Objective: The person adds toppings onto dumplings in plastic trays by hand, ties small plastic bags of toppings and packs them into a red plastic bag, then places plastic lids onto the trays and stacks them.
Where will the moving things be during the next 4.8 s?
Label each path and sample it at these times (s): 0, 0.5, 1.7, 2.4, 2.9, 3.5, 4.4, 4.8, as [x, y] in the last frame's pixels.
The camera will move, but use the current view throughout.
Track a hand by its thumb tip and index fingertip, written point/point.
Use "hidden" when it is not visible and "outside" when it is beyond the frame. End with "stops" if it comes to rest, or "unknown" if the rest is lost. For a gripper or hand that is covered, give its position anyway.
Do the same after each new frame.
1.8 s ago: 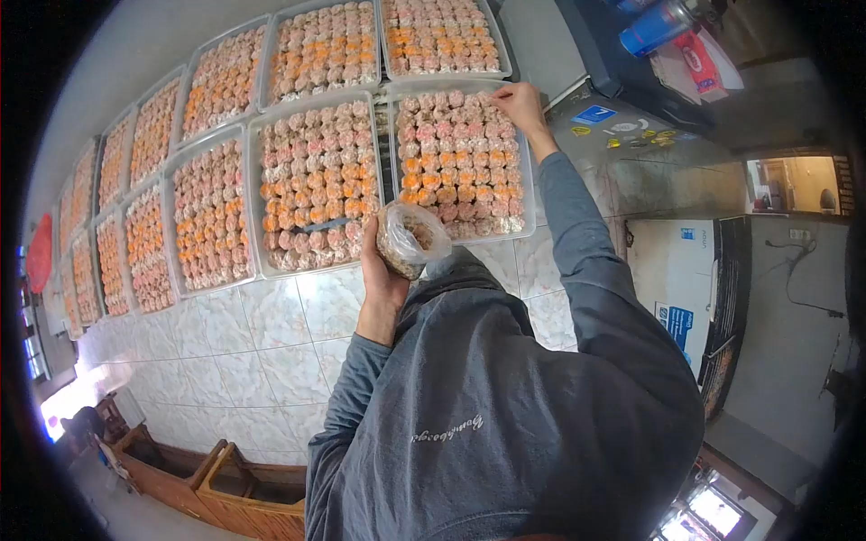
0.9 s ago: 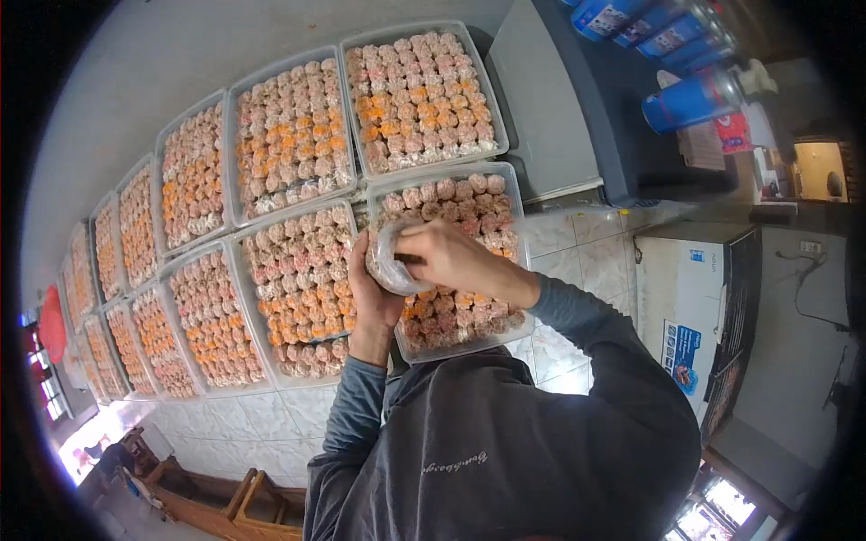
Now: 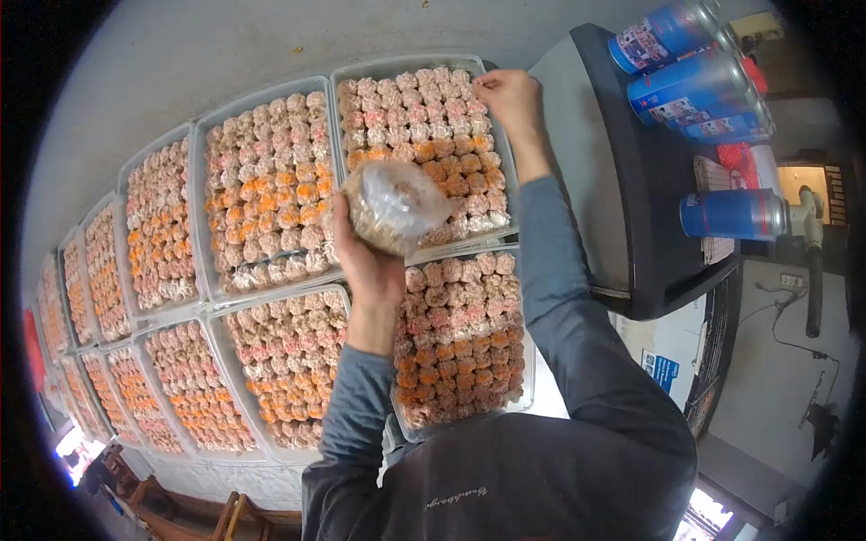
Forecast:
clear bag of dark brown chopped topping: [392, 207] [367, 261] [385, 263] [379, 247] [355, 278] [343, 297] [387, 244] [335, 269]
left hand: [334, 198]/[366, 172] [305, 257]/[337, 228] [341, 238]/[379, 221] [327, 234]/[355, 210] [298, 271]/[323, 238] [287, 301]/[314, 266] [341, 225]/[378, 202] [277, 268]/[304, 231]
right hand: [473, 86]/[478, 81] [456, 82]/[451, 80] [404, 280]/[383, 251] [412, 99]/[410, 95] [401, 95]/[396, 89] [364, 102]/[361, 107] [417, 244]/[414, 241] [358, 96]/[358, 103]

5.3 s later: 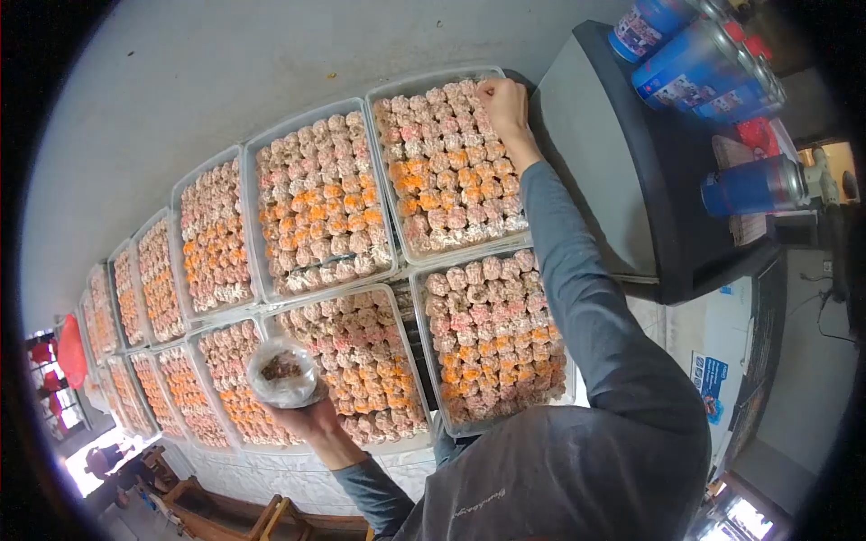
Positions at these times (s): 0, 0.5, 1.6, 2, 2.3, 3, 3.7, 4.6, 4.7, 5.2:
clear bag of dark brown chopped topping: [284, 373] [292, 451] [215, 525] [163, 499] [138, 473] [99, 403] stops
left hand: [255, 386]/[258, 361] [270, 460]/[272, 438] [219, 527]/[217, 515] [183, 501]/[184, 495] [151, 473]/[142, 465] [100, 406]/[99, 400] [71, 370]/[70, 367] [71, 365]/[72, 361] [71, 367]/[72, 363] [64, 351]/[65, 346]
right hand: [481, 89]/[481, 88] [359, 295]/[347, 275] [206, 526]/[205, 522] [164, 501]/[163, 498] [136, 480]/[135, 476] [95, 430]/[93, 424] [71, 352]/[70, 345] [76, 352]/[73, 343] [75, 354]/[72, 346] [78, 380]/[76, 375]

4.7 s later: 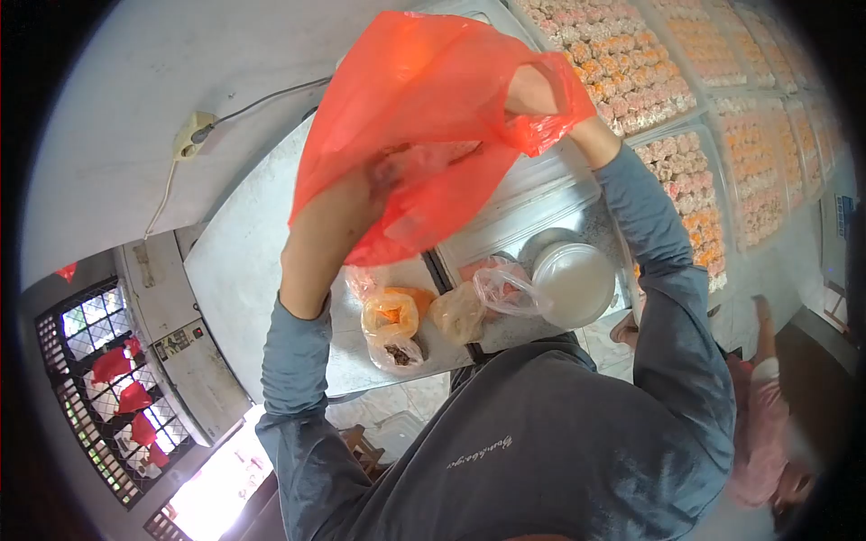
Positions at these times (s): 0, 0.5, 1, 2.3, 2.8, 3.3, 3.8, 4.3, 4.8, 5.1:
red plastic bag: [424, 133] [442, 130] [426, 113] [423, 181] stops
clear bag of golden-brown topping: hidden hidden hidden [286, 396] [337, 361] [336, 367] [342, 379] [358, 398] [364, 423] [366, 413]
knotted clear bag of pale pink topping: hidden hidden hidden [325, 404] [365, 384] hidden hidden hidden hidden hidden
left hand: [395, 175]/[387, 169] [370, 86]/[366, 85] [372, 158]/[371, 116] [275, 399]/[290, 383] [337, 376]/[339, 375] [332, 367]/[331, 360] [338, 393]/[347, 380] [356, 413]/[357, 404] [355, 410]/[358, 408] [359, 400]/[358, 395]
right hand: [490, 96]/[480, 61] [489, 216]/[464, 197] [490, 150]/[479, 117] [328, 414]/[319, 392] [376, 384]/[367, 375] [372, 434]/[398, 426] [350, 399]/[353, 389] [360, 411]/[362, 408] [367, 410]/[370, 417] [367, 401]/[370, 407]

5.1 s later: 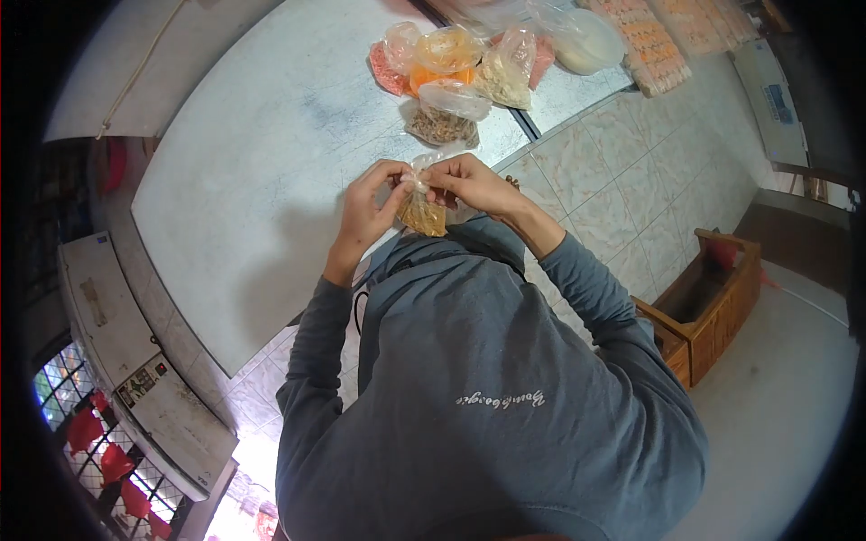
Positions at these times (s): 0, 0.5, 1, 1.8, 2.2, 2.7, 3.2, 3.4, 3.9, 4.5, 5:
clear bag of golden-brown topping: [422, 210] [405, 200] [399, 204] [395, 198] [396, 201] [397, 186] [354, 163] [334, 187] [355, 195] [336, 176] [341, 158]
left hand: [410, 185]/[409, 172] [397, 176]/[396, 175] [395, 185]/[395, 173] [391, 185]/[397, 188] [378, 183]/[378, 175] [374, 176]/[371, 170] [339, 177]/[330, 170] [332, 191]/[328, 182] [335, 189]/[330, 173] [301, 176]/[305, 173] [341, 198]/[335, 182]
right hand: [424, 179]/[427, 197] [412, 191]/[418, 183] [409, 194]/[406, 181] [403, 187]/[393, 174] [404, 197]/[398, 188] [414, 152]/[414, 165] [372, 183]/[373, 157] [349, 193]/[341, 168] [341, 185]/[345, 179] [342, 131]/[343, 134] [355, 120]/[351, 120]

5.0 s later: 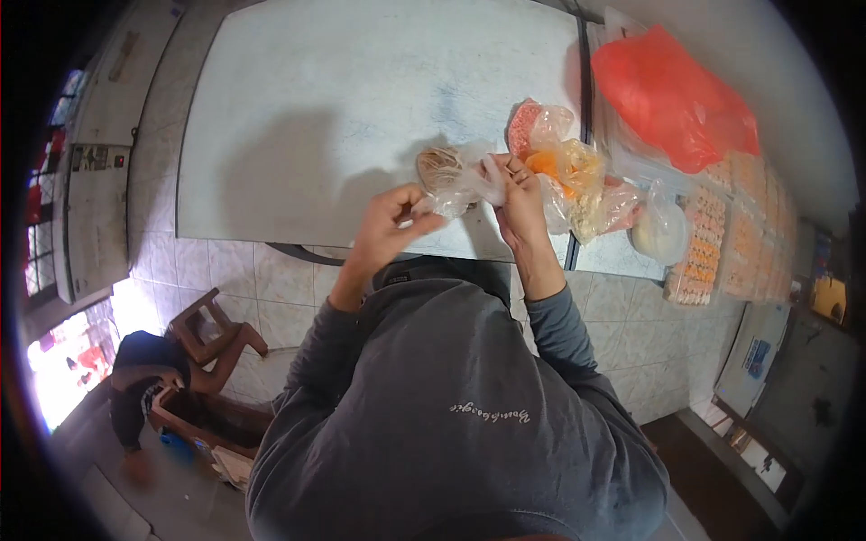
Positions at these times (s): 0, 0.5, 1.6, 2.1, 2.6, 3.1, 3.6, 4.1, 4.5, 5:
clear bag of golden-brown topping: [451, 177] [453, 187] [589, 257] [671, 326] [702, 303] [702, 260] [702, 286] [720, 270] [723, 275] [731, 224]
left hand: [423, 207]/[426, 188] [421, 146]/[433, 153] [568, 215]/[596, 232] [680, 302]/[681, 320] [703, 282]/[708, 293] [694, 254]/[699, 246] [698, 293]/[694, 271] [716, 270]/[719, 255] [720, 269]/[723, 262] [728, 225]/[726, 208]
right hand: [487, 161]/[483, 158] [472, 200]/[480, 198] [627, 287]/[631, 275] [672, 350]/[679, 340] [706, 319]/[707, 315] [754, 252]/[751, 246] [713, 208]/[712, 206] [758, 278]/[758, 273] [728, 289]/[727, 286] [743, 133]/[740, 130]

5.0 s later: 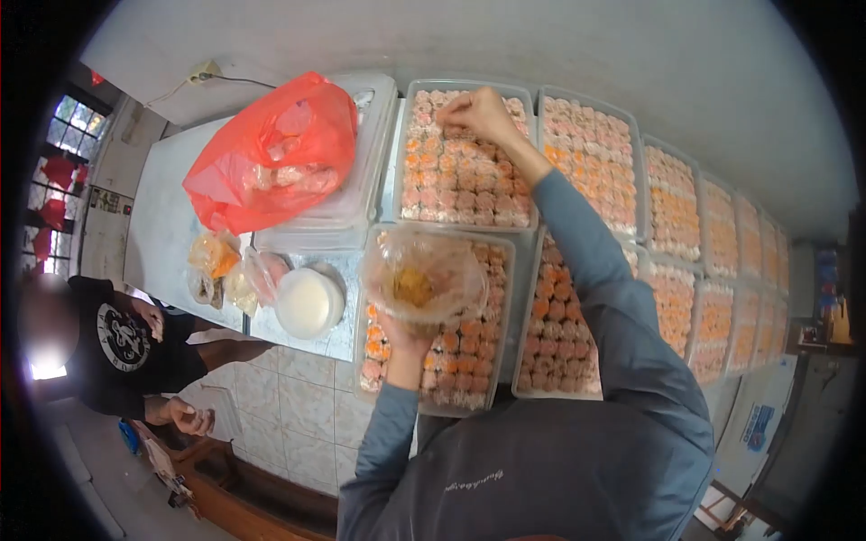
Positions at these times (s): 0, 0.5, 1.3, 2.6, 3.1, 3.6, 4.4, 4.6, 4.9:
clear bag of golden-brown topping: [418, 279] [436, 312] [441, 355] [471, 377] [477, 365] [472, 365] [464, 360] stops
left hand: [368, 282]/[410, 255] [386, 313]/[424, 288] [386, 358]/[427, 322] [428, 368]/[460, 345] [430, 361]/[457, 338] [431, 361]/[463, 339] unknown
right hand: [443, 118]/[444, 116] [487, 100]/[486, 101] [456, 361]/[447, 357] [469, 393]/[459, 389] [467, 385]/[461, 380] [472, 386]/[464, 384] [461, 381]/[457, 377] [458, 383]/[452, 380] [455, 386]/[445, 383]

